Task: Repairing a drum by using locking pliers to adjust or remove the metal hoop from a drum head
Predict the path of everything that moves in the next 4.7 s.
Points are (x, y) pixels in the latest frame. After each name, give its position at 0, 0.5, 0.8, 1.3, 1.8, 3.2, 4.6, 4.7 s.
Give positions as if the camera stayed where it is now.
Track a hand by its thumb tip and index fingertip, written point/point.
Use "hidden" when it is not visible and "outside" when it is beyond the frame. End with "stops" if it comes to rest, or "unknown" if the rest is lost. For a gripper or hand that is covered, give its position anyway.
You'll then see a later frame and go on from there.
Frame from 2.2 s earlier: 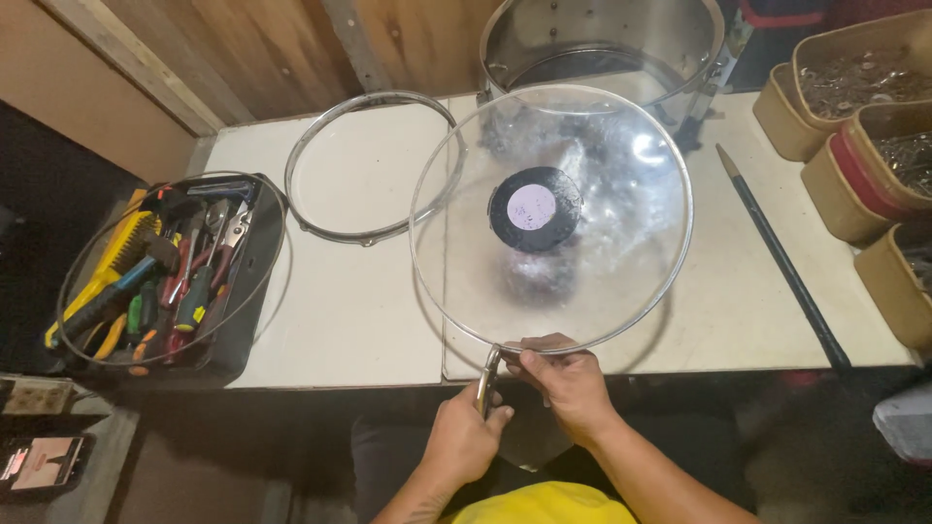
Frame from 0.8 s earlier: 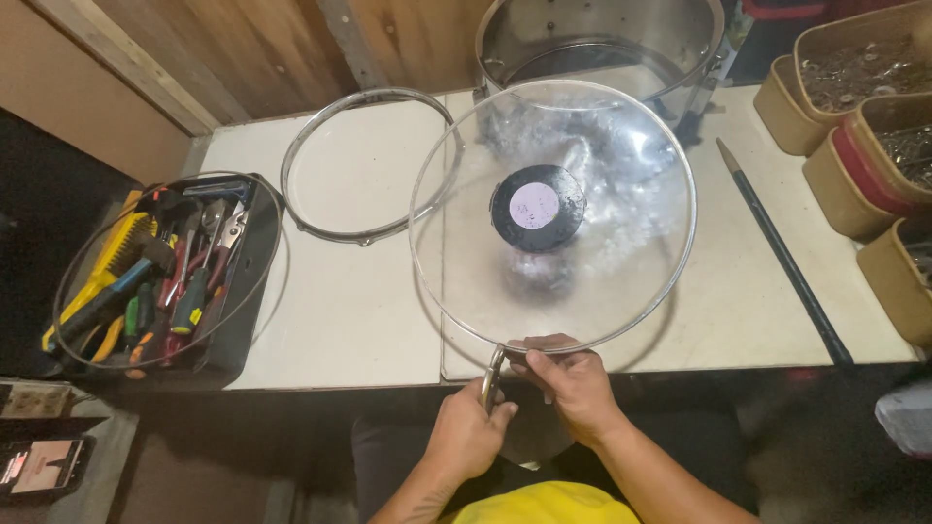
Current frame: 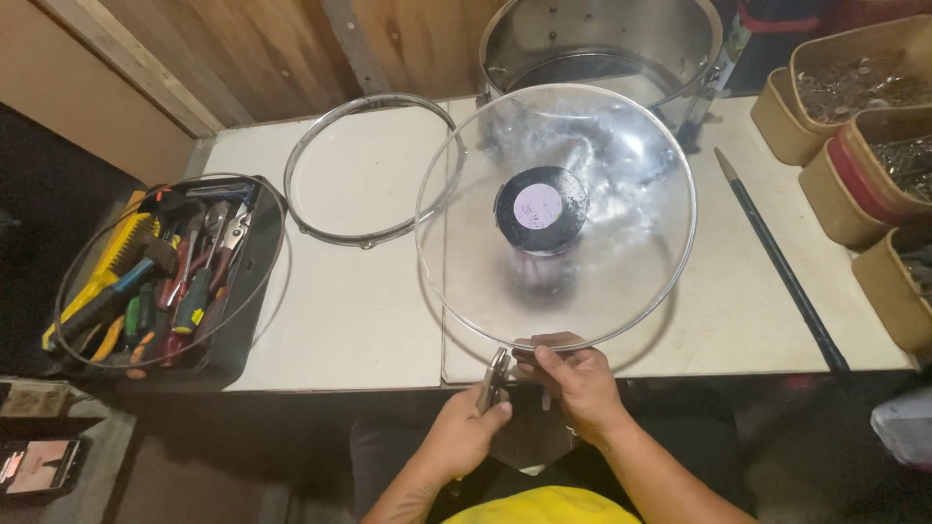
clear drum head with black center dot: (549, 214) (551, 204) (546, 204) (542, 210) (539, 211) (537, 210) (534, 131) (541, 128)
metal locking pliers: (494, 383) (407, 352) (419, 345) (415, 347) (416, 345) hidden (329, 367) (326, 364)
left hand: (507, 408)/(503, 414) (404, 332)/(421, 341) (418, 343)/(424, 337) (418, 349)/(422, 345) (419, 349)/(422, 344) unknown
right hand: (537, 349)/(531, 345) (558, 338)/(546, 331) (557, 344)/(549, 321) (553, 349)/(547, 326) (553, 348)/(547, 326) (567, 337)/(559, 319) (619, 219)/(608, 202) (629, 214)/(615, 194)

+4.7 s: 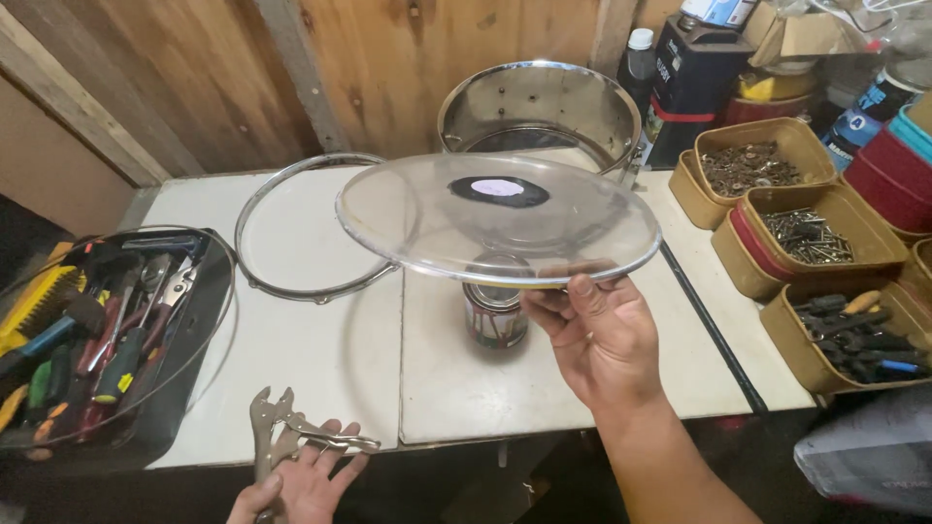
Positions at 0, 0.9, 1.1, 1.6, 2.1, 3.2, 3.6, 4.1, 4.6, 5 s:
clear drum head with black center dot: (498, 205) (517, 203) (521, 199) (547, 181) (539, 211) (535, 247) (537, 248) (531, 261) (526, 266) (519, 267)
metal locking pliers: (278, 435) (299, 430) (306, 426) (319, 428) (368, 442) (466, 437) (465, 435) (447, 433) stops
left hand: (280, 480)/(270, 395) (265, 457)/(316, 401) (266, 455)/(323, 394) (270, 456)/(338, 406) (377, 485)/(389, 430) (470, 520)/(476, 406) (465, 502)/(482, 427) (457, 470)/(453, 468) (456, 471)/(447, 469) (444, 482)/(451, 474)
right hand: (577, 282)/(564, 264) (538, 291)/(526, 272) (546, 278)/(533, 258) (562, 225)/(550, 214) (557, 302)/(547, 298) (545, 368)/(530, 359) (547, 369)/(521, 366) (520, 397)/(514, 391) (509, 403)/(510, 397) (502, 402)/(506, 397)

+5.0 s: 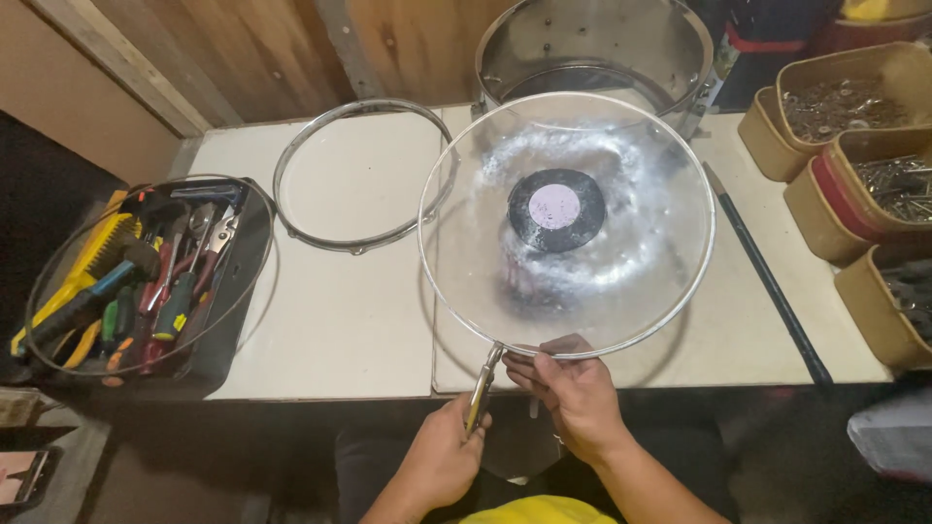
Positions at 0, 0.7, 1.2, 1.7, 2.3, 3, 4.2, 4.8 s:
metal locking pliers: (481, 392) (479, 393) (471, 389) (479, 393) (480, 391) (479, 393) (494, 388) (500, 378)
left hand: (477, 431)/(484, 424) (486, 423)/(484, 417) (488, 419)/(473, 419) (486, 418)/(480, 423) (493, 423)/(483, 416) (488, 416)/(481, 420) (508, 426)/(491, 413) (511, 420)/(491, 411)
right hand: (538, 358)/(543, 353) (530, 358)/(535, 356) (528, 361)/(528, 357) (522, 360)/(521, 352) (518, 361)/(517, 354) (530, 362)/(531, 356) (520, 368)/(514, 353) (491, 387)/(498, 360)

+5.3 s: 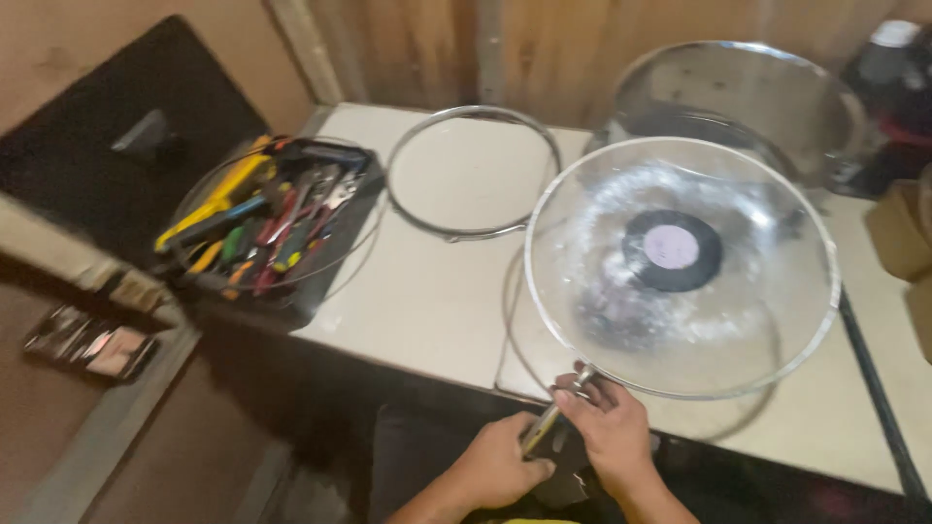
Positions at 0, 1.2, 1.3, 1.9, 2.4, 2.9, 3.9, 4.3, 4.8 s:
clear drum head with black center dot: (679, 261) (660, 260) (659, 257) (663, 259) (662, 261) (659, 261) stops
left hand: (550, 463)/(541, 440) (530, 460)/(547, 437) (528, 464)/(554, 437) (533, 470)/(561, 428) (530, 461)/(553, 428) (544, 441)/(536, 435) (545, 447)/(551, 427) (545, 444)/(549, 435) (551, 445)/(540, 430)
right hand: (557, 393)/(563, 381) (607, 382)/(602, 377) (604, 381)/(596, 375) (603, 379)/(597, 376) (603, 383)/(597, 377) (607, 388)/(589, 378) stops

